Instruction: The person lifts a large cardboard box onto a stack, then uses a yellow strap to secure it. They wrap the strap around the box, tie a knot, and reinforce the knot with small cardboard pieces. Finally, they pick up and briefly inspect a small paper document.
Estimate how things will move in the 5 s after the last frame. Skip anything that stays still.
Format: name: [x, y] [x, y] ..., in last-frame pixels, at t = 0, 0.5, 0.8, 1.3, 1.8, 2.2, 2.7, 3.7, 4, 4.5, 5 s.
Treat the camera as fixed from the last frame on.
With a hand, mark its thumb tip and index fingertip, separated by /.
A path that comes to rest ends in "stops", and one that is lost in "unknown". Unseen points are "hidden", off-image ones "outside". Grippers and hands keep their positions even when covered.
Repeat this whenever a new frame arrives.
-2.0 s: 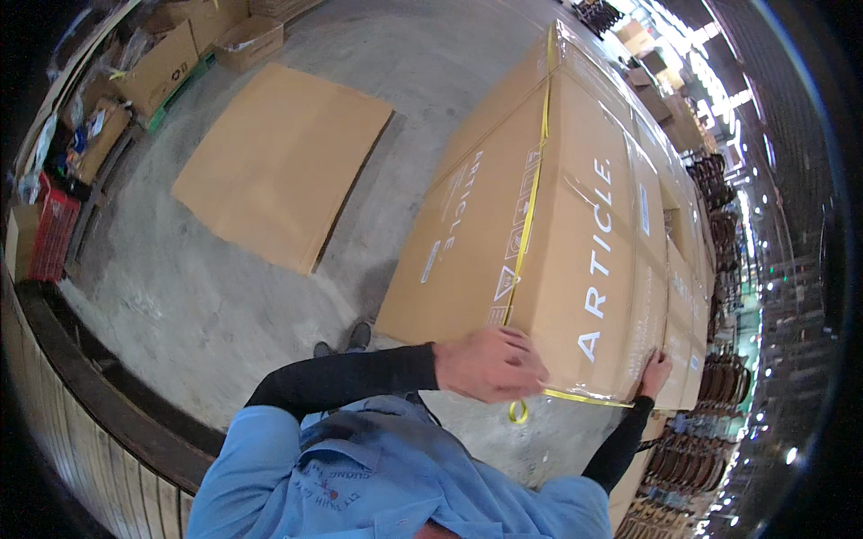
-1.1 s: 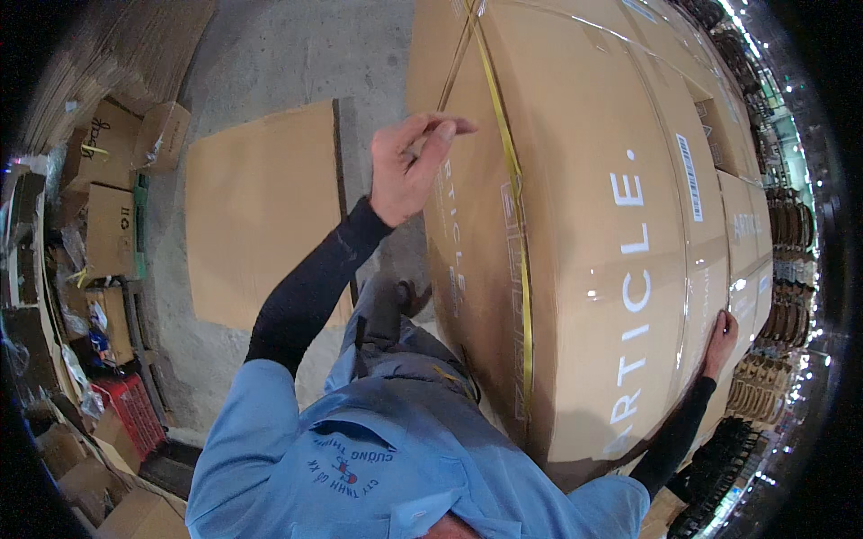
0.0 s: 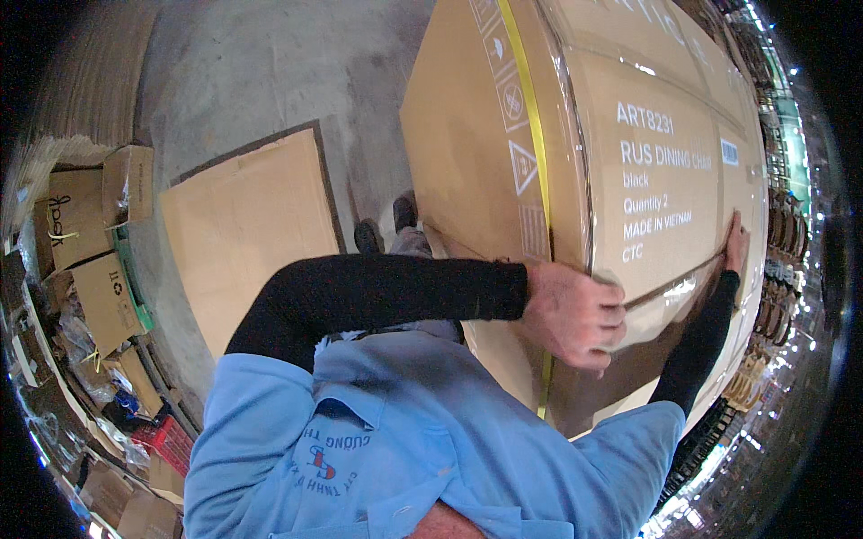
left hand: [585, 355]/[587, 340] [586, 374]/[589, 347] [602, 369]/[601, 354] [543, 96]/[534, 84] [227, 141]/[225, 153] [279, 178]/[287, 196] [169, 185]/[179, 199] [158, 294]/[164, 294] [147, 380]/[156, 379] [146, 334]/[152, 335] [98, 368]/[104, 367]
right hand: [735, 210]/[732, 220] [728, 210]/[722, 223] [731, 236]/[732, 228] [717, 138]/[721, 141] outside [317, 4]/[315, 3] [173, 56]/[177, 54] [98, 210]/[102, 204] [79, 273]/[81, 268] [83, 282]/[79, 275] [96, 270]/[91, 269]

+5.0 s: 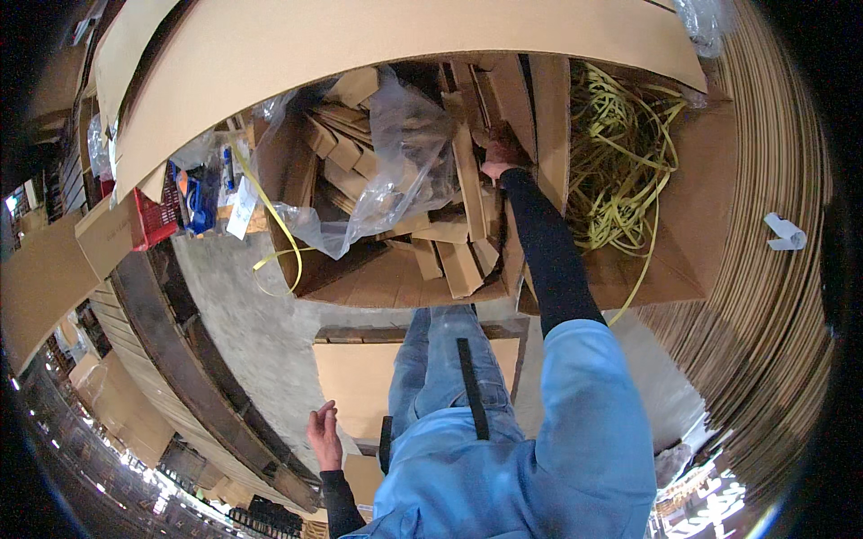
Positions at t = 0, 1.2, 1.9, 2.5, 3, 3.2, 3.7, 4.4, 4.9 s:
cardboard corner protector: hidden hidden [286, 456] hidden hidden hidden hidden [509, 511] outside
cardboard corner protector: hidden [390, 270] [340, 448] [429, 469] [445, 478] [465, 475] [523, 478] [544, 501] outside
left hand: [328, 411]/[329, 404] [398, 293]/[374, 252] [326, 510]/[305, 467] [426, 513]/[425, 503] [431, 509]/[451, 505] [456, 505]/[473, 497] [518, 498]/[523, 491] [542, 518]/[540, 512] outside
right hand: [491, 161]/[498, 128] [421, 344]/[421, 295] [346, 477]/[327, 464] [431, 512]/[423, 507] [443, 525]/[441, 523] [470, 522]/[468, 515] [526, 518]/[520, 512] [506, 516]/[502, 512] outside

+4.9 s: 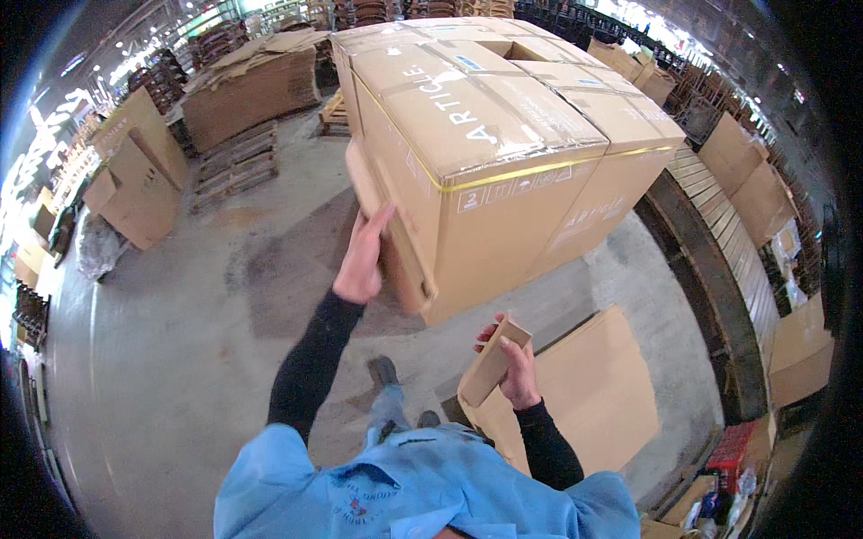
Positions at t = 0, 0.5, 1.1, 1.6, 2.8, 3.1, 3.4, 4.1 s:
yellow plastic strap: [442, 189] [442, 189] [392, 145] [379, 146] [431, 199] stops
cardboard corner protector: [494, 361] [504, 273] [446, 94] [395, 112] [439, 191] [449, 191] [439, 186] [459, 198]
cardboard corner protector: [390, 229] [468, 102] [468, 102] [468, 102] [468, 102] [468, 102] [468, 102] [476, 107]
left hand: [385, 204]/[394, 202] [407, 121]/[388, 122] [405, 158]/[400, 163] [397, 156]/[385, 153] [410, 201]/[419, 210] [425, 220]/[439, 233] [434, 239]/[432, 252] [461, 222]/[440, 208]
right hand: [500, 340]/[496, 317] [537, 256]/[552, 231] [459, 79]/[480, 45] [401, 111]/[391, 84] [447, 192]/[439, 169] [453, 187]/[440, 166] [457, 189]/[440, 171] [475, 124]/[488, 82]

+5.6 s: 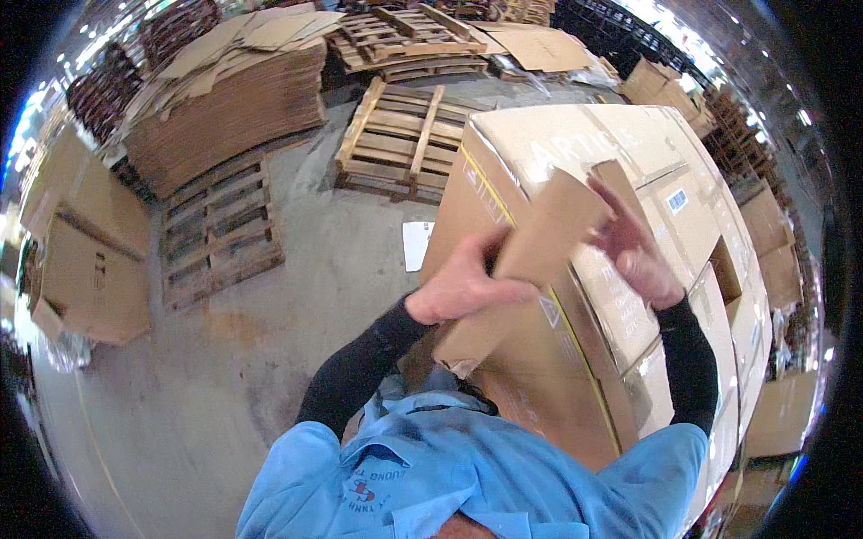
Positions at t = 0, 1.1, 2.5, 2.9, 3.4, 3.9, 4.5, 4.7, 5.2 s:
yellow plastic strap: [573, 337] [522, 181] [515, 191] stops
cardboard corner protector: [523, 269] [592, 115] [543, 174] [498, 179] [490, 183] [471, 157] [466, 154] [466, 154] hidden
cardboard corner protector: [620, 195] hidden [618, 193] [618, 193] [618, 193] [618, 193] [630, 237] [621, 214] [659, 164]
left hand: [535, 289]/[527, 233] [520, 164]/[521, 170] [529, 167]/[532, 187] [488, 158]/[479, 170] [454, 183]/[440, 198] [456, 145]/[485, 123] [432, 156]/[446, 161] [432, 161]/[439, 168] [500, 152]/[503, 159]
right hand: [622, 251]/[590, 182] [627, 70]/[651, 75] [519, 115]/[551, 101] [470, 139]/[497, 114] [477, 126]/[492, 106] [445, 131]/[473, 106] [620, 252]/[649, 250] [619, 208]/[648, 223] [653, 163]/[673, 172]

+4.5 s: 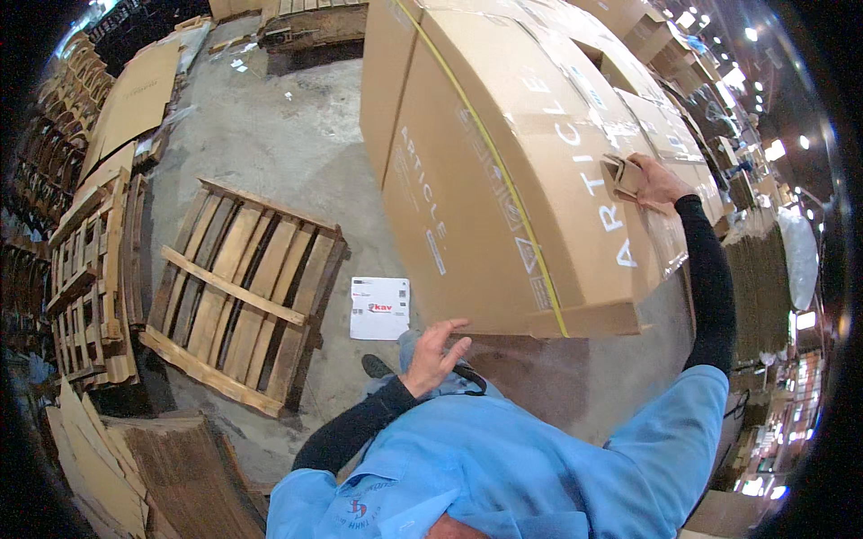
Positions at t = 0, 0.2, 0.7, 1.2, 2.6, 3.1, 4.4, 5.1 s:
yellow plastic strap: [506, 182] [506, 182] [506, 182] [506, 182] [506, 182] [467, 75] [473, 42] [473, 42]
cardboard corner protector: [627, 178] [614, 173] [527, 57] outside outside stops
left hand: [468, 342]/[464, 322] [457, 338]/[455, 328] [415, 232]/[418, 228] [369, 118]/[370, 122] outside [449, 0]/[452, 10] [447, 15]/[447, 27] [404, 8]/[400, 14]
right hand: [634, 197]/[629, 162] [604, 167]/[606, 141] [523, 62]/[529, 45] [473, 2]/outside outside outside outside outside

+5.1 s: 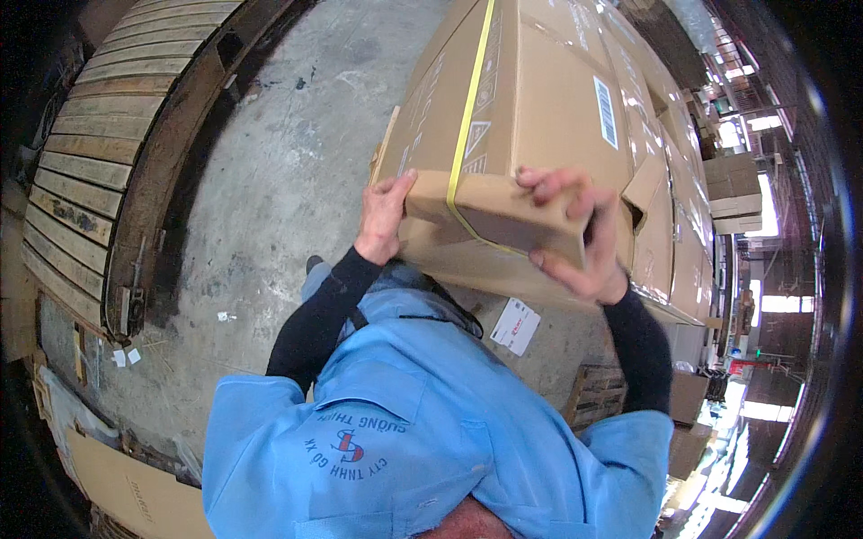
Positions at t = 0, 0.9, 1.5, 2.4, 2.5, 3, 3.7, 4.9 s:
yellow plastic strap: [458, 162] [458, 162] [458, 162] [458, 162] [458, 162] [458, 162] [458, 162] outside
cardboard corner protector: [492, 212] [509, 197] [469, 224] hidden hidden hidden hidden hidden
cardboard corner protector: [645, 195] [645, 195] [645, 195] [638, 158] [626, 134] [599, 14] [567, 7] outside
left hand: [415, 174]/[420, 190] [317, 232]/[318, 252] [307, 280]/[302, 292] [301, 195]/[294, 201] [301, 164]/[292, 170] [317, 82]/[308, 88] outside outside
right hand: [534, 251]/[568, 213] [493, 229]/[487, 138] [441, 190]/[465, 127] [624, 146]/[642, 141] [617, 124]/[633, 121] outside [598, 2]/[590, 3] outside

